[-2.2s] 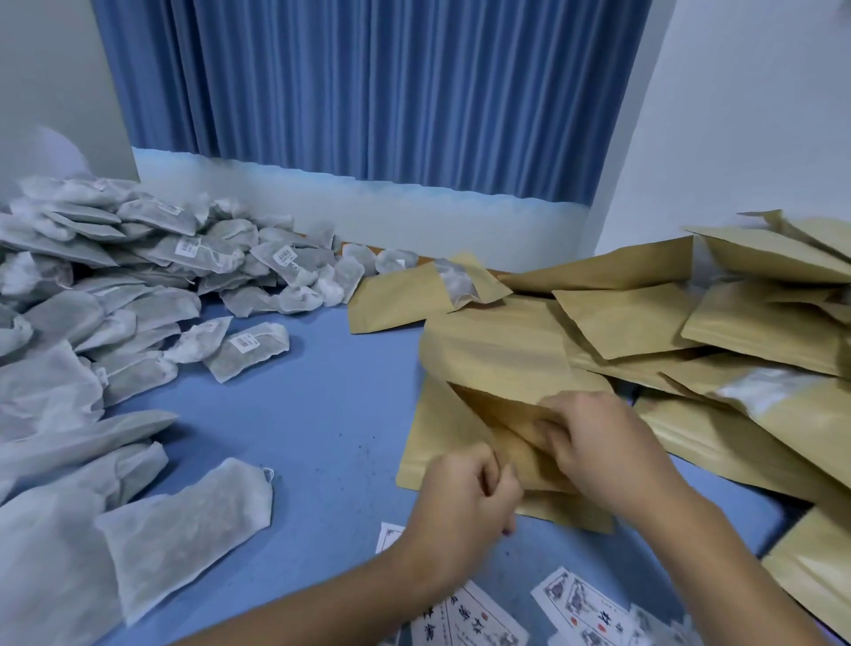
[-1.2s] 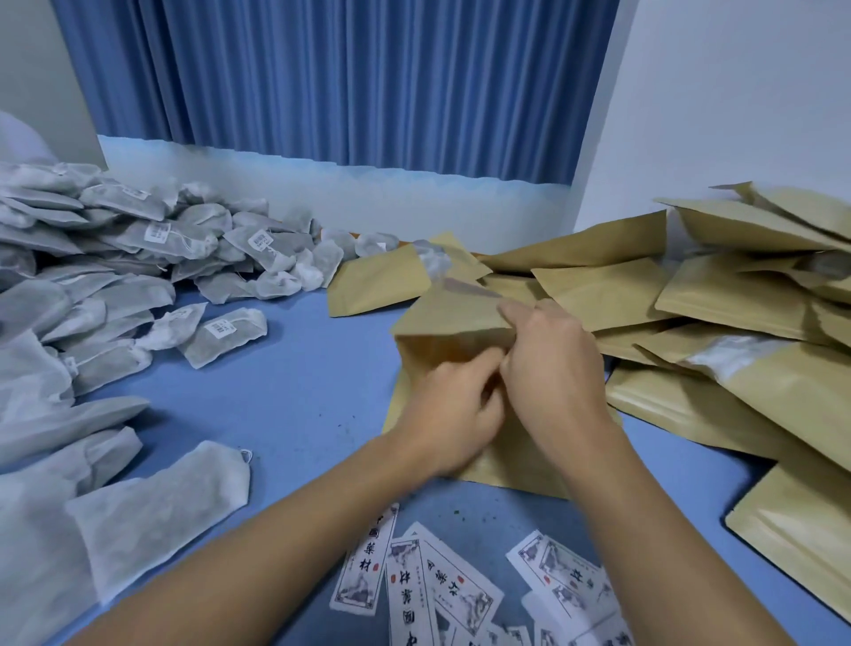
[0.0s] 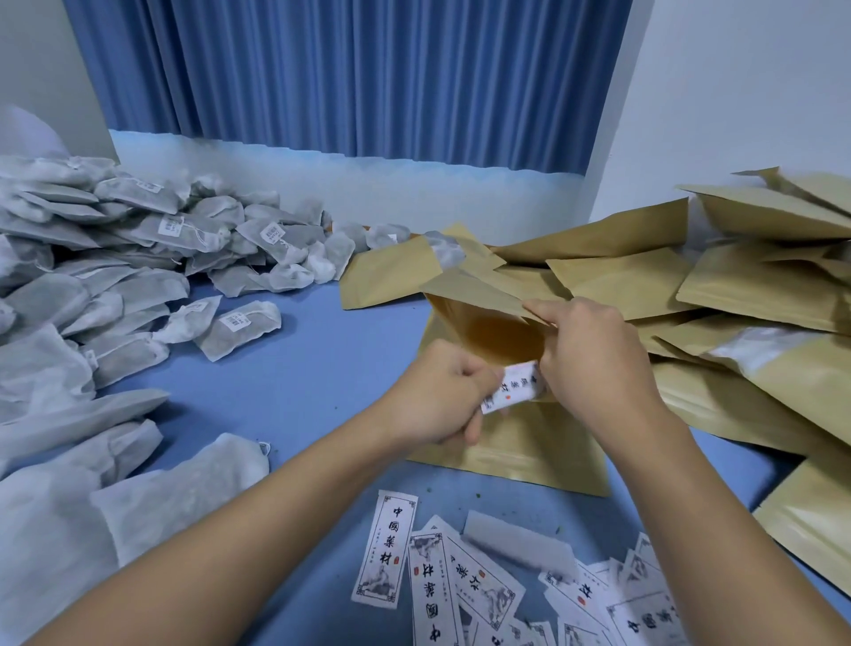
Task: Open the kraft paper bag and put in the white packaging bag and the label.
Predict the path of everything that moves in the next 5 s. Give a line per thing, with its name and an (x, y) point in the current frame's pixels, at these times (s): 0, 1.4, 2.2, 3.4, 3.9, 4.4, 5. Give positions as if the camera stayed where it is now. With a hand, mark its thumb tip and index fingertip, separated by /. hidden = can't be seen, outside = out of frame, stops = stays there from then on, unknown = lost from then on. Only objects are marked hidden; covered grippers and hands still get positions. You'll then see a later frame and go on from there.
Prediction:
kraft paper bag: (489, 313) (444, 283) (447, 292) (401, 309) (371, 333) (405, 295) (409, 310)
white sachet with tag: (239, 328) (328, 280) hidden hidden hidden hidden hidden
white sachet: (80, 421) (80, 421) (80, 421) (80, 421) (78, 432) (300, 340) hidden
white sachet: (179, 493) (179, 493) (179, 493) (179, 493) (183, 487) (225, 444) (225, 444)
large white sachet: (47, 539) (47, 539) (47, 539) (47, 539) outside (180, 477) (180, 477)
left hand: (494, 372)/(492, 416) (327, 320)/(324, 322) (390, 287)/(392, 305) (421, 374)/(419, 382) (181, 412)/(157, 394) (312, 359)/(302, 332) (427, 337)/(427, 350)
right hand: (563, 340)/(527, 311) (446, 302)/(455, 327) (470, 306)/(472, 320) (429, 327)/(417, 340) (365, 337)/(392, 346) (443, 307)/(452, 316) (438, 327)/(431, 339)

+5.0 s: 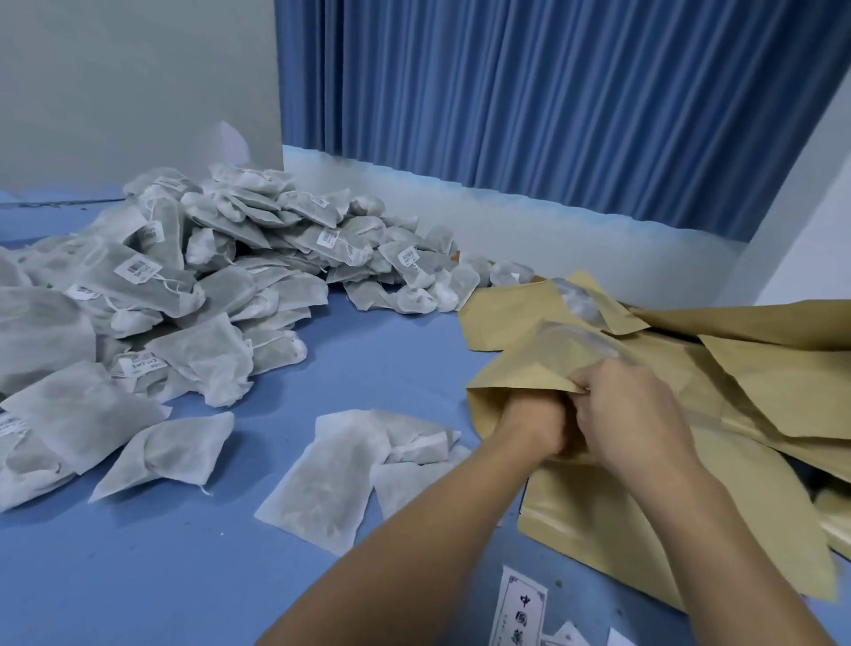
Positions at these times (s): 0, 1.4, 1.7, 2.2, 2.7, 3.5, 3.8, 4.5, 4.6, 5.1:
kraft paper bag: (558, 370) (594, 368) (608, 357) (627, 365) (659, 376) (814, 473) outside outside outside outside
white sachet: (415, 484) (590, 408) hidden hidden hidden hidden hidden hidden hidden hidden
white sachet: (412, 438) (412, 438) (385, 428) (580, 420) hidden hidden hidden hidden hidden hidden
left hand: (565, 400)/(562, 414) (589, 441)/(580, 416) (450, 448)/(440, 399) (554, 437)/(571, 421) (586, 419)/(589, 413) (602, 425)/(618, 440) (622, 473)/(629, 476) (718, 544)/(712, 572) (694, 525)/(698, 557) (648, 495)/(710, 594)
right hand: (590, 396)/(579, 407) (603, 394)/(589, 402) (615, 387)/(599, 399) (611, 388)/(596, 402) (665, 434)/(619, 382) (627, 545)/(609, 498) (766, 538)/(765, 555) (744, 565)/(735, 578) (761, 565)/(760, 587) (749, 549)/(733, 551)

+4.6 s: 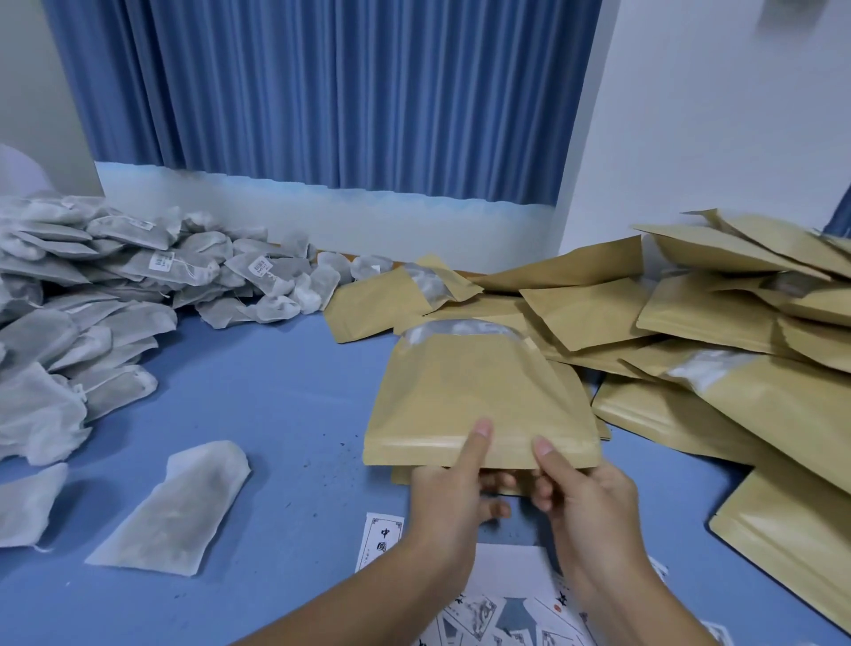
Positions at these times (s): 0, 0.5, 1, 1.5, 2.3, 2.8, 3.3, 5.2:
kraft paper bag: (479, 394) (519, 398) (717, 281) outside outside outside hidden hidden
kraft paper bag: (574, 386) (574, 386) (574, 386) (574, 386) (574, 386) (505, 378) (465, 358) (411, 335)
left hand: (492, 429)/(500, 452) (459, 417)/(497, 472) (480, 338)/(479, 298) (653, 269)/(647, 282) (508, 457)/(489, 386) (484, 448)/(463, 441) (433, 367)/(431, 400) (447, 353)/(459, 354)
right hand: (534, 442)/(536, 457) (524, 433)/(517, 438) (580, 375)/(571, 368) (701, 290)/(694, 294) (507, 408)/(501, 375) (492, 473)/(498, 456) (427, 400)/(430, 424) (489, 378)/(480, 375)

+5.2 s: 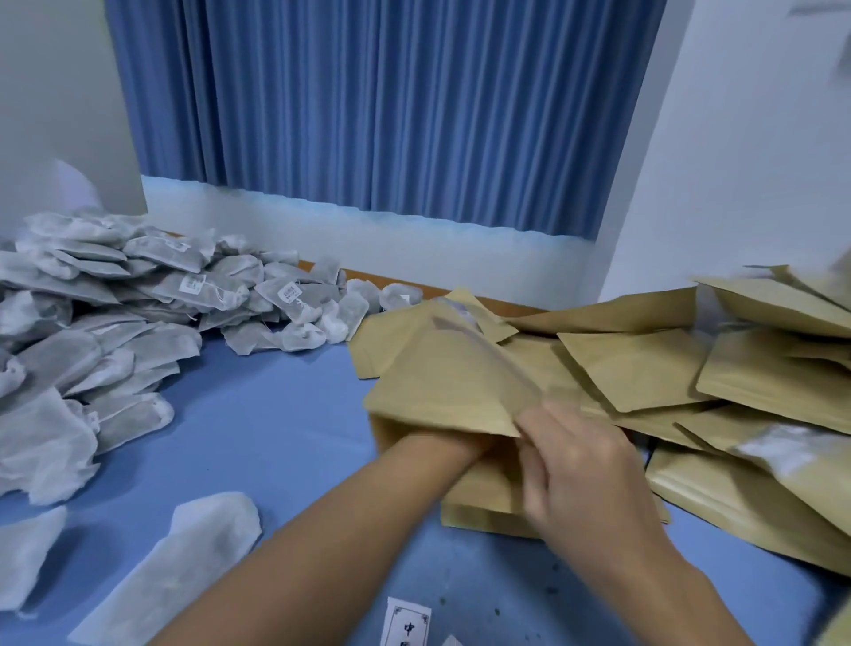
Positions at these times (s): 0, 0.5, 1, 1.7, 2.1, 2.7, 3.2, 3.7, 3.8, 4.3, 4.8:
kraft paper bag: (452, 393) (470, 410) (464, 412) (469, 401) (466, 405) (388, 368) (351, 343) (340, 340) (348, 332) (344, 344) (356, 337)
large white sachet: (173, 566) (173, 566) (173, 566) (173, 566) (173, 566) (165, 569) (237, 388) hidden hidden hidden hidden
heap of white sachets: (113, 300) (113, 300) (113, 300) (113, 300) (113, 300) (113, 300) (113, 300) (113, 300) (113, 300) (85, 313) (78, 345)
left hand: (485, 408)/(497, 408) (492, 422)/(503, 427) outside/(519, 645) (466, 405)/(468, 383) (504, 455)/(506, 449) (241, 546)/(288, 481) (313, 390)/(326, 383) (341, 375)/(344, 384) (310, 351)/(315, 358) (153, 320)/(117, 284) (219, 247)/(219, 272)
right hand: (540, 451)/(531, 449) (529, 423)/(506, 388) (547, 434)/(502, 386) (546, 429)/(508, 384) (540, 434)/(507, 402) (454, 382)/(440, 384) (365, 362)/(363, 357) (371, 360)/(363, 360) (385, 347)/(376, 345) (385, 353)/(375, 345) (392, 351)/(382, 346)

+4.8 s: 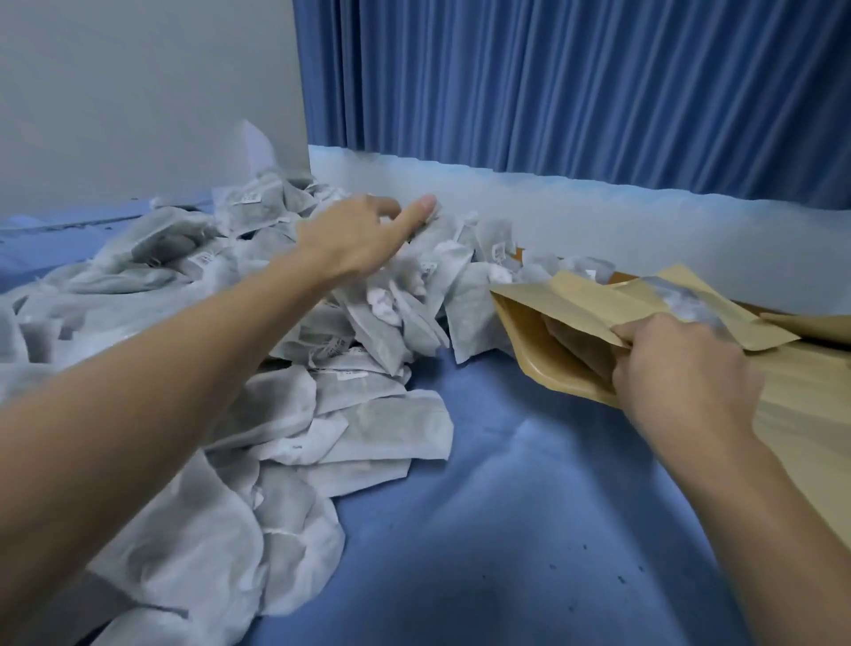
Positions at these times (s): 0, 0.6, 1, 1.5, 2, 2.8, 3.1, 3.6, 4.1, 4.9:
kraft paper bag: (592, 330) (659, 298) (808, 359) (814, 429) (843, 452) outside outside outside outside outside
heap of white sachets: (286, 313) (315, 334) stops
white sachet: hidden (599, 461) (805, 434) hidden hidden hidden hidden hidden hidden hidden
white sachet: hidden hidden (586, 438) (586, 438) (714, 483) (844, 508) outside hidden hidden hidden
white sachet with tag: hidden hidden (524, 476) (524, 476) (524, 476) (524, 476) (686, 583) hidden hidden hidden
white sachet: hidden hidden hidden hidden hidden (619, 476) (619, 476) (619, 476) (624, 470) outside
left hand: (436, 201)/(416, 234) (603, 374)/(561, 365) outside/(753, 521) (831, 481)/outside (662, 495)/(670, 480) outside outside/(733, 542) outside/(815, 444) (618, 495)/(606, 443) outside
right hand: (647, 356)/(623, 346) (757, 324)/(729, 317) outside outside outside outside outside outside outside outside

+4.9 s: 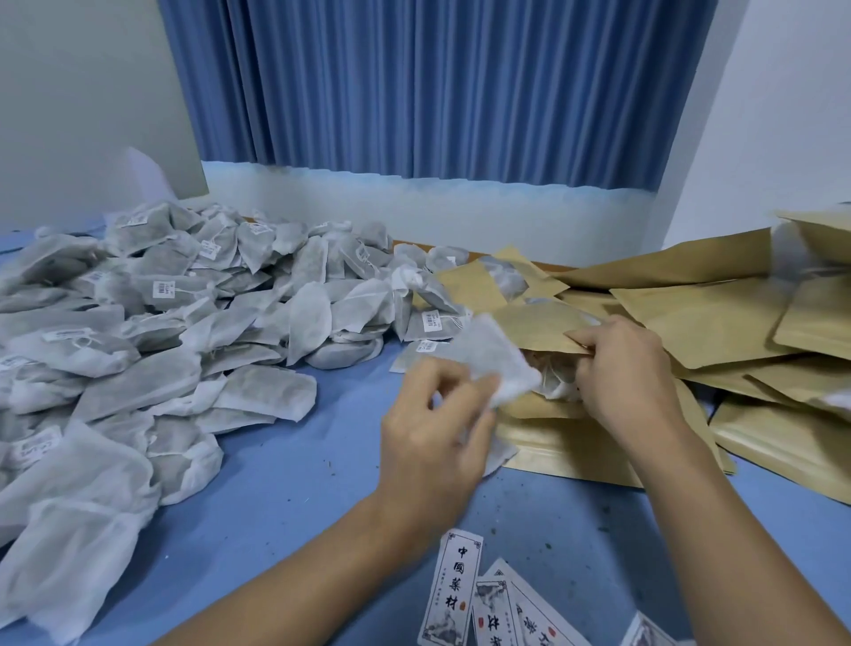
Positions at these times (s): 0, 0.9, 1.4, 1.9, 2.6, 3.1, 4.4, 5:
kraft paper bag: (545, 346) (568, 353) (541, 384) (564, 398) (613, 406) (641, 417) outside hidden
kraft paper bag: (592, 426) (592, 426) (592, 426) (592, 426) (592, 426) (592, 426) (592, 426) (625, 387)
left hand: (484, 394)/(493, 379) (584, 441)/(568, 442) (512, 377)/(552, 391) (599, 457)/(592, 456) (534, 411)/(579, 492) (562, 435)/(577, 429) (745, 328)/(783, 328) (564, 485)/(548, 474)
right hand: (600, 366)/(567, 352) (637, 318)/(602, 276) (549, 477)/(536, 431) (651, 458)/(643, 462) (652, 455)/(657, 464) (683, 456)/(681, 471) outside (575, 478)/(575, 434)

